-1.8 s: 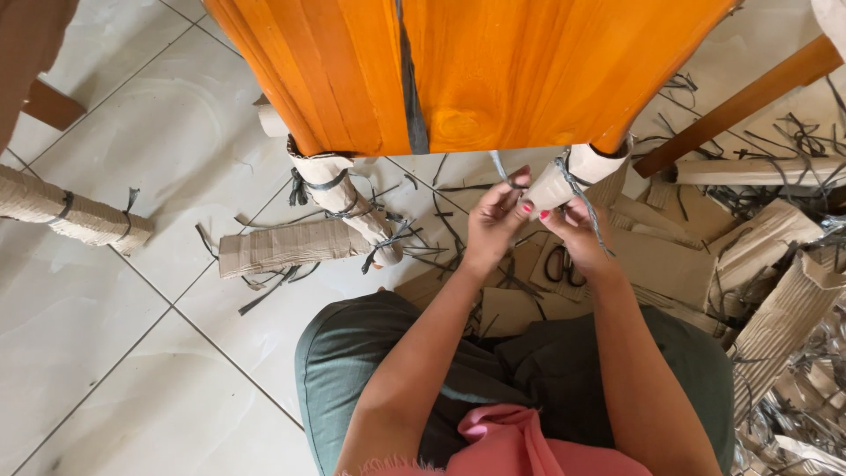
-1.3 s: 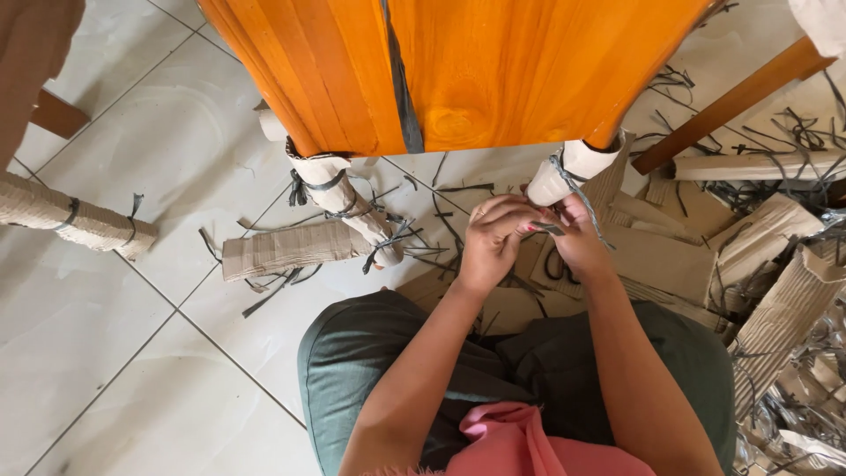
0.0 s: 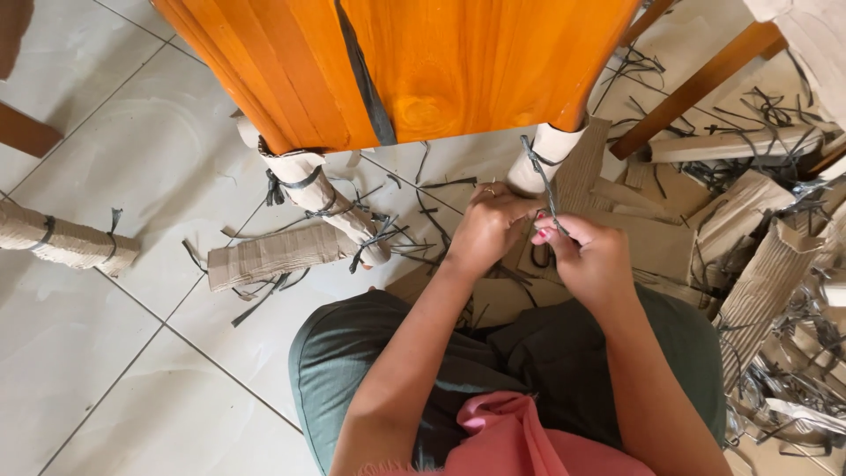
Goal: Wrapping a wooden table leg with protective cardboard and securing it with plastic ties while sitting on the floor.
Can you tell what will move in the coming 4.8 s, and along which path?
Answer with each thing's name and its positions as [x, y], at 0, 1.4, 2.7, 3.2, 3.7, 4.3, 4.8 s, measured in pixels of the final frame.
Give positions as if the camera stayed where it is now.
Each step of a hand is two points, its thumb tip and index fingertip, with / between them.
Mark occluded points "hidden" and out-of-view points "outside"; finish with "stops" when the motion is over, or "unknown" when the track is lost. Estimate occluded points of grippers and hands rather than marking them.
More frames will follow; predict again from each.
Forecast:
grey plastic tie: [531, 218] [521, 209] [509, 199] [510, 200] [505, 215] [513, 187] [507, 185]
left hand: [541, 210]/[548, 206] [511, 209]/[500, 205] [467, 163]/[481, 171] [470, 185]/[473, 175] [532, 206]/[530, 203] [523, 202]/[517, 206] [515, 189]/[511, 182]
right hand: [548, 226]/[537, 225] [544, 214]/[540, 220] [532, 226]/[541, 239] [537, 203]/[543, 216] [534, 227]/[545, 239] [526, 201]/[521, 190] [524, 205]/[519, 207]

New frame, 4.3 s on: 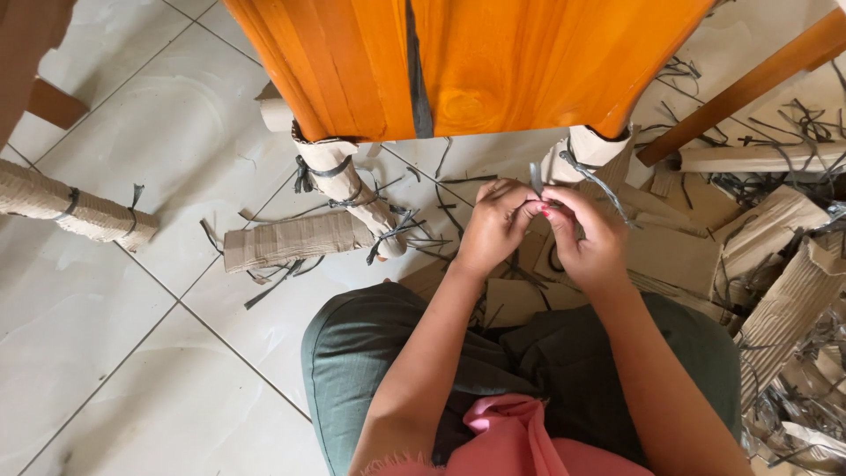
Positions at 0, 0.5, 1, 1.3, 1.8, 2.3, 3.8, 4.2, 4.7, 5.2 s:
dark grey plastic tie: hidden hidden hidden hidden hidden hidden [481, 297] [462, 265] [490, 263] [523, 270]
left hand: [546, 205]/[538, 208] [538, 191]/[535, 184] [534, 215]/[524, 177] [535, 209]/[528, 187] [529, 207]/[499, 172] [528, 210]/[499, 193] [516, 353]/[511, 351] [505, 346]/[502, 347] [463, 265]/[467, 253] [474, 246]/[483, 254]
right hand: [550, 204]/[546, 193] [547, 208]/[541, 210] [553, 204]/[543, 203] [553, 205]/[543, 204] [546, 211]/[549, 205] [540, 214]/[546, 207] [488, 297]/[489, 293] [454, 269]/[454, 246] [472, 258]/[473, 251] [542, 263]/[547, 255]

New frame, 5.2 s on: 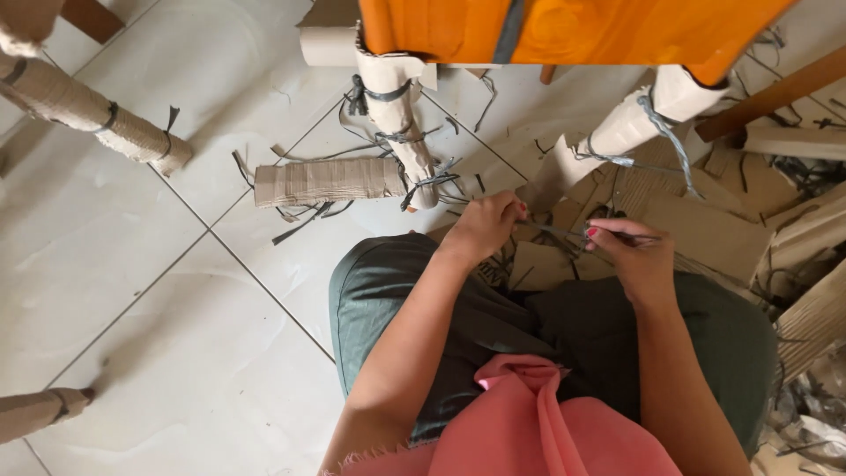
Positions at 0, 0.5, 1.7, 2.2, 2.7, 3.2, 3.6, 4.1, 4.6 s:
rolled cardboard leg sleeve: [624, 130] [624, 130] [595, 142] [597, 147] [603, 136] [614, 134] [610, 130] [616, 129] [609, 134]
left hand: [513, 203]/[521, 213] [552, 237]/[551, 237] [539, 160]/[539, 154] [537, 148]/[545, 150] [552, 134]/[559, 136] [563, 137]/[567, 138] [599, 175]/[595, 140] [599, 170]/[588, 138] [592, 178]/[581, 147]
right hand: [584, 228]/[591, 220] [560, 248]/[549, 224] [563, 196]/[571, 181] [565, 191]/[570, 180] [567, 176]/[580, 159] [574, 173]/[584, 154] [576, 176]/[590, 166] [620, 168]/[623, 155] [586, 175]/[582, 165]

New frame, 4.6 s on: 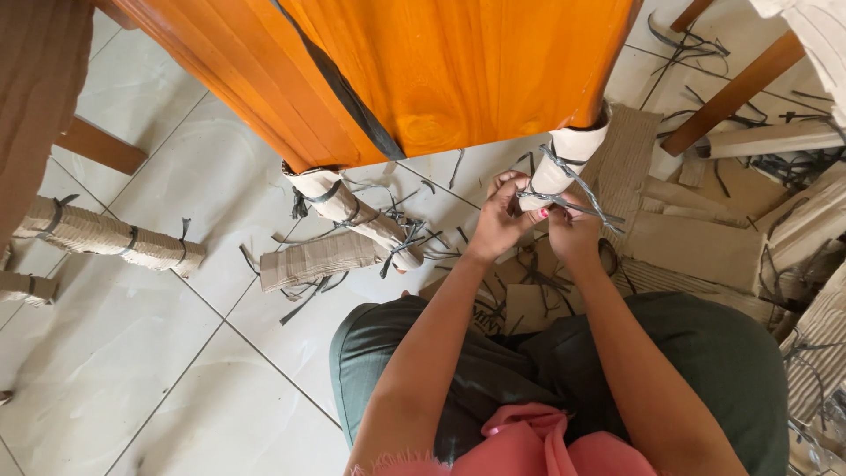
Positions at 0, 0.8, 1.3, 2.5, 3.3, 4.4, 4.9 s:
dark grey plastic tie: hidden [536, 221] [518, 208] [527, 223] [539, 230] [550, 221] [543, 214]
left hand: [549, 214]/[533, 188] [543, 228]/[517, 188] [513, 213]/[510, 213] [519, 241]/[550, 219] [561, 233]/[554, 227] [539, 229]/[537, 241] [537, 232]/[532, 244]
right hand: [551, 209]/[544, 202] [526, 214]/[539, 211] [532, 213]/[543, 206] [550, 213]/[551, 204] [548, 241]/[545, 247] [565, 223]/[562, 221] [549, 215]/[546, 212]

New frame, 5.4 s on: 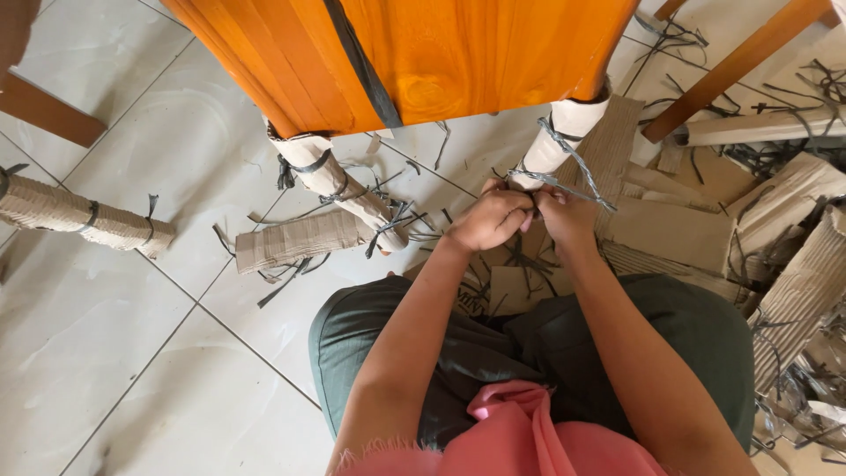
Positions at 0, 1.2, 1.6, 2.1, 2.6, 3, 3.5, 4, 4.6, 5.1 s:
dark grey plastic tie: [535, 202] [533, 207] [525, 196] [516, 215] [523, 201] [519, 203] [528, 201] [540, 193] [532, 214] [535, 196]
left hand: [527, 209]/[524, 229] [506, 210]/[507, 235] [474, 196]/[485, 208] [488, 192]/[481, 197] [483, 189]/[477, 195] [494, 174]/[494, 184] [525, 203]/[523, 201] [538, 202]/[532, 193] [535, 202]/[528, 193] [543, 208]/[535, 191]
right hand: [534, 203]/[532, 197] [548, 213]/[553, 213] [562, 214]/[564, 219] [523, 239]/[529, 261] [544, 202]/[560, 210] [547, 196]/[565, 207] [552, 192]/[571, 208] [554, 195]/[576, 200] [529, 239]/[527, 248] [554, 214]/[567, 192]

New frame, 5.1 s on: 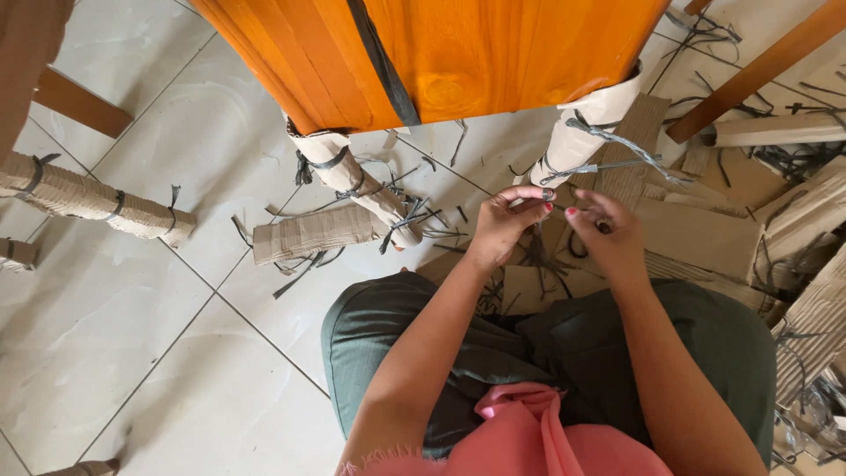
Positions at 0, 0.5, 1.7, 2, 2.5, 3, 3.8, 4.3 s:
dark grey plastic tie: [546, 196] [545, 198] [547, 195] [544, 196] [541, 198] [539, 193] [543, 196] [527, 201]
left hand: [554, 208]/[545, 190] [545, 208]/[543, 192] [548, 202]/[542, 201] [538, 200]/[544, 197] [536, 201]/[538, 196] [539, 201]/[530, 191] [526, 193]/[530, 193] [492, 196]/[498, 196]
right hand: [565, 214]/[578, 192] [549, 204]/[559, 198] [556, 200]/[550, 201] [551, 202]/[546, 198] [547, 204]/[550, 198] [556, 203]/[554, 198] [579, 202]/[584, 200] [567, 216]/[581, 186]

